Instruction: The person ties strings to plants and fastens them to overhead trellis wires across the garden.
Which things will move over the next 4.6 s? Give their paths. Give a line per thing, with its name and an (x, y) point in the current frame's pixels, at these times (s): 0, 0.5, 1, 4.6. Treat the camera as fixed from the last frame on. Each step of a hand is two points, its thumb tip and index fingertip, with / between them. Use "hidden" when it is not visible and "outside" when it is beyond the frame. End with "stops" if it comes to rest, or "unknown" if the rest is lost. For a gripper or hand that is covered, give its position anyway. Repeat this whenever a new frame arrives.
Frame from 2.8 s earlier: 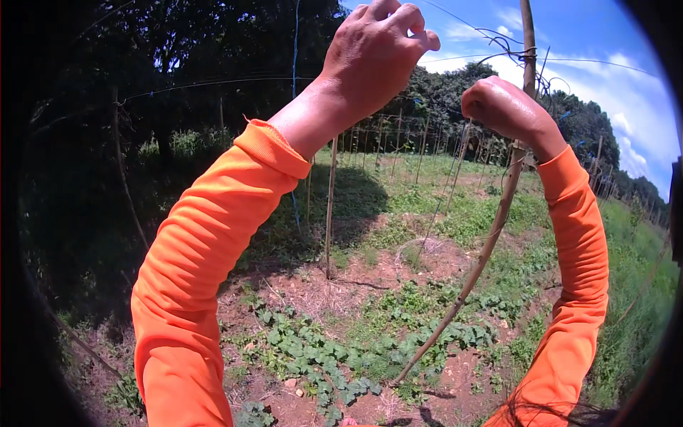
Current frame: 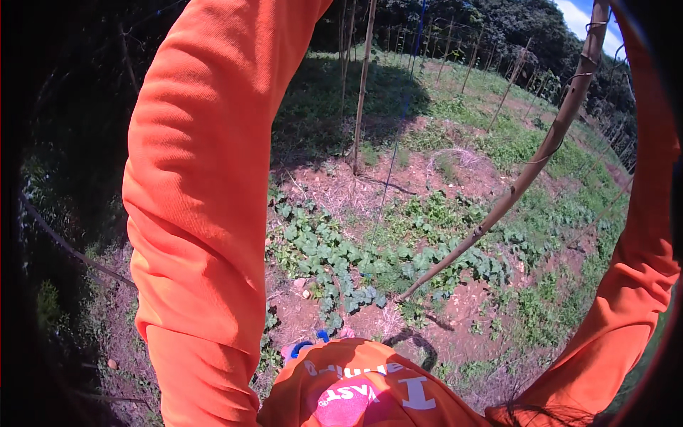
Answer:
blue string: hidden (416, 128) (265, 74) (265, 74)

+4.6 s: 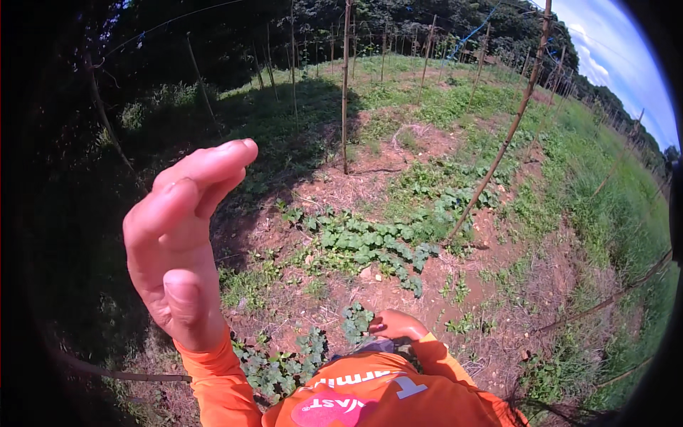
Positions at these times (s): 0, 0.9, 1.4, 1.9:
blue string: hidden (443, 272) (473, 223) (367, 335)
left hand: (176, 334)/(175, 160) (349, 368)/(350, 370) (337, 375)/(335, 366) (363, 342)/(363, 335)
right hand: (373, 335)/(375, 333) (505, 184)/(505, 179) unknown

